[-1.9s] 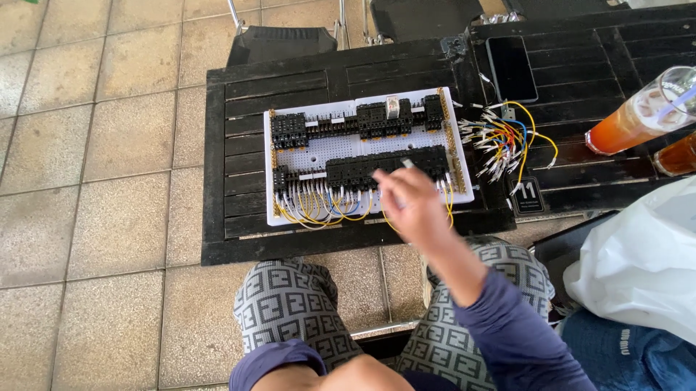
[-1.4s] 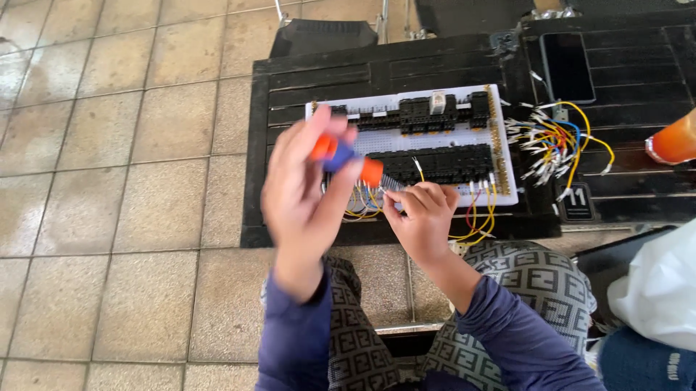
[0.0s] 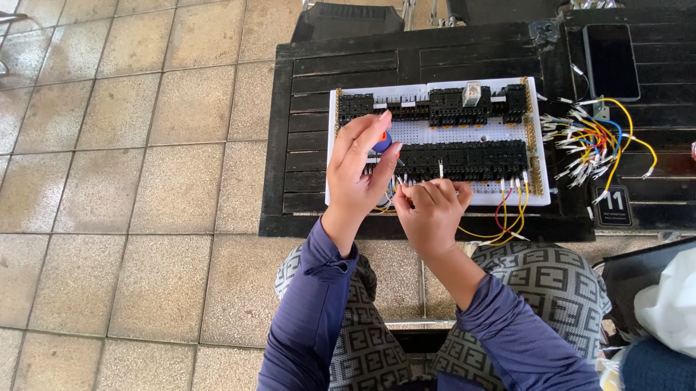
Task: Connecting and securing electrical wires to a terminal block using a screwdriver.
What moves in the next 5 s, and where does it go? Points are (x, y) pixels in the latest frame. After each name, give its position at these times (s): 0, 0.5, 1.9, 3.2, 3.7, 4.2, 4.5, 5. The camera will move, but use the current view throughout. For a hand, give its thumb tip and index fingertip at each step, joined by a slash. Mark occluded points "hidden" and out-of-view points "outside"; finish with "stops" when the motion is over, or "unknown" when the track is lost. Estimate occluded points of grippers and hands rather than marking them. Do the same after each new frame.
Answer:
blue and orange screwdriver: (382, 142) (386, 144) (383, 145) (378, 142) (380, 142) (389, 133) (394, 136) (393, 138)
short yellow wire with white ends: (437, 182) (440, 183) (438, 184) (438, 180) (439, 180) (437, 178) (418, 199) (421, 207)
left hand: (395, 143)/(386, 116) (400, 143)/(391, 116) (398, 143)/(389, 117) (392, 144)/(382, 115) (396, 143)/(388, 118) (392, 132)/(398, 104) (398, 134)/(412, 113) (388, 138)/(401, 110)
right hand: (408, 186)/(406, 194) (404, 186)/(403, 193) (403, 186)/(400, 194) (402, 184)/(403, 190) (402, 183)/(403, 189) (402, 185)/(402, 189) (403, 191)/(402, 186) (451, 166)/(446, 161)

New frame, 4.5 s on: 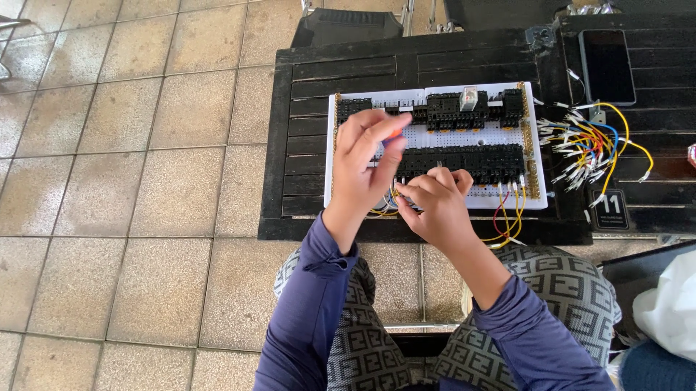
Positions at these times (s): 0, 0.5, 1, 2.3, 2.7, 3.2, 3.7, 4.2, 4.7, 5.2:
blue and orange screwdriver: (390, 140) (389, 142) (400, 150) (387, 144) (405, 156) (414, 155) (421, 158) (433, 160) (436, 149) (432, 154)
left hand: (394, 138)/(407, 118) (385, 142)/(397, 114) (409, 151)/(412, 125) (405, 146)/(398, 112) (419, 162)/(418, 139) (430, 159)/(423, 130) (433, 163)/(431, 134) (447, 166)/(448, 140) (438, 156)/(450, 133) (431, 157)/(447, 136)
right hand: (401, 194)/(400, 190) (448, 169)/(443, 164) (431, 180)/(444, 165) (429, 197)/(428, 192) (430, 194)/(431, 191) (427, 195)/(427, 183) (430, 191)/(442, 179) (430, 193)/(443, 176) (428, 194)/(439, 176) (424, 195)/(434, 177)

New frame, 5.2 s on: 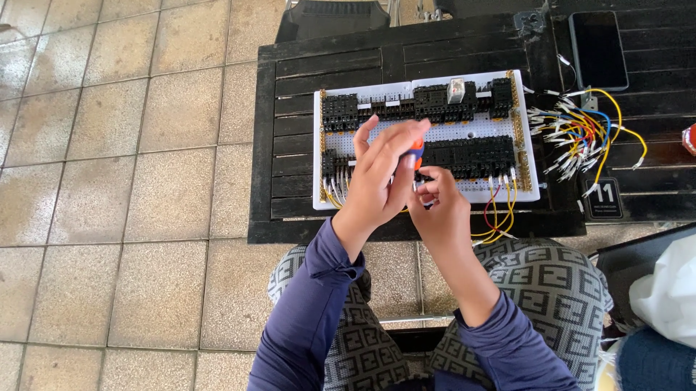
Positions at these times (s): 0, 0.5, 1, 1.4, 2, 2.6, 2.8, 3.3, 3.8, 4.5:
left hand: (413, 156)/(428, 134) (427, 164)/(433, 137) (427, 160)/(431, 134) (418, 160)/(425, 130) (431, 158)/(433, 129) (436, 166)/(439, 138) (424, 158)/(441, 128) (421, 152)/(430, 127) (417, 155)/(424, 134) (425, 156)/(420, 127)
right hand: (413, 192)/(422, 173) (417, 198)/(426, 168) (417, 198)/(431, 168) (420, 195)/(432, 163) (421, 189)/(429, 171) (421, 188)/(429, 179) (417, 186)/(423, 177) (429, 236)/(431, 212) outside (574, 120)/(578, 111)

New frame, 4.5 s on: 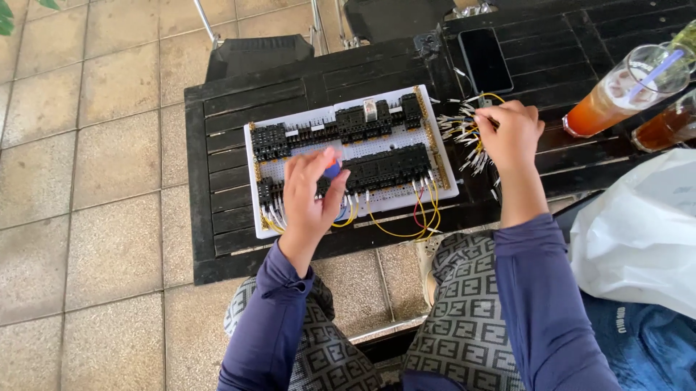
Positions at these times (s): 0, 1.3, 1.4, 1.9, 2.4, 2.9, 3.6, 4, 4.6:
blue and orange screwdriver: (332, 169) (278, 165) (279, 165) (291, 172) (298, 174) (290, 173) (283, 165) (295, 168) (295, 168)
short yellow wire with white ends: (487, 117) (516, 88) (516, 105) (360, 196) (343, 218) (334, 217) (336, 216) (332, 220) hidden
left hand: (344, 173)/(330, 148) (299, 167)/(263, 145) (298, 168)/(266, 147) (309, 173)/(283, 151) (318, 172)/(302, 155) (308, 168)/(293, 147) (295, 168)/(283, 142) (306, 169)/(299, 148) (308, 170)/(301, 150)
right hand: (478, 120)/(480, 113) (514, 83)/(509, 82) (511, 79)/(508, 81) (361, 197)/(360, 199) (339, 209)/(335, 210) (337, 209)/(335, 217) (334, 208)/(338, 213) (331, 209)/(334, 217) (329, 207)/(335, 222)

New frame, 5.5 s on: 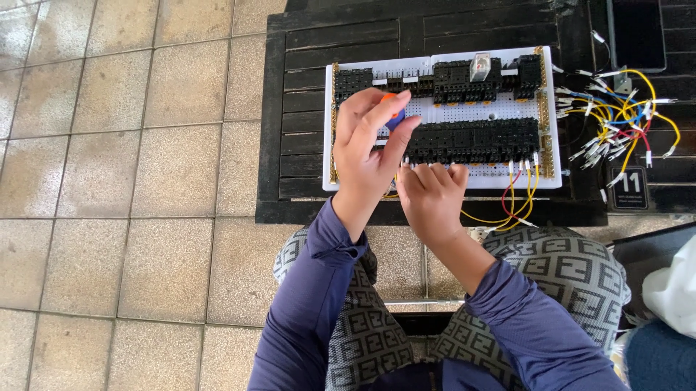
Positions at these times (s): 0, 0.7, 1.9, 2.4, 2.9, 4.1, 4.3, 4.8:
blue and orange screwdriver: (394, 117) (413, 116) (406, 104) (401, 106) (400, 117) (410, 134) (429, 139) (459, 135)
short yellow wire with white ends: hidden hidden hidden (429, 185) (430, 180) (432, 189) (437, 188) (444, 186)
left hand: (411, 117)/(402, 89) (428, 116)/(427, 82) (413, 106)/(409, 62) (410, 108)/(408, 59) (410, 123)/(410, 77) (413, 145)/(408, 110) (443, 145)/(440, 113) (467, 148)/(485, 118)
right hand: (409, 166)/(409, 179) (411, 169)/(412, 184) (409, 167)/(410, 189) (416, 181)/(415, 182) (451, 181)/(453, 184) (446, 182)/(443, 180) stops

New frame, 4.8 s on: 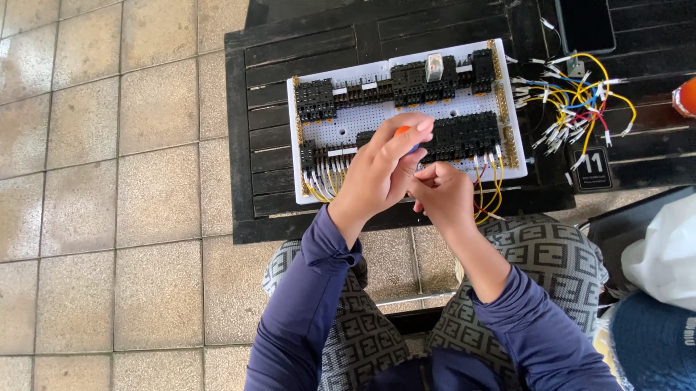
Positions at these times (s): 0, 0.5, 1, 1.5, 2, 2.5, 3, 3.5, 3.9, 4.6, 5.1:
blue and orange screwdriver: (410, 142) (385, 148) (390, 192) (390, 191) (372, 162) (393, 156) (395, 157) (399, 155) (400, 154) (422, 125) (420, 149)
short yellow wire with white ends: (414, 187) (406, 191) (410, 175) (408, 171) (401, 190) (409, 188) stops
left hand: (421, 153)/(431, 124) (397, 156)/(400, 127) (396, 194)/(417, 196) (402, 199)/(413, 198) (379, 164)/(379, 152) (405, 158)/(408, 143) (408, 160)/(411, 145) (412, 160)/(417, 145) (413, 160)/(418, 145) (415, 125)/(428, 87) (433, 145)/(438, 118)
right hand: (414, 182)/(414, 179) (417, 178)/(415, 177) (414, 164)/(417, 161) (408, 161)/(408, 158) (413, 178)/(413, 175) (417, 179)/(416, 176) (417, 178)/(414, 176) (415, 179)/(414, 177) (417, 176)/(415, 171) (416, 174)/(427, 171) (416, 175)/(431, 172)

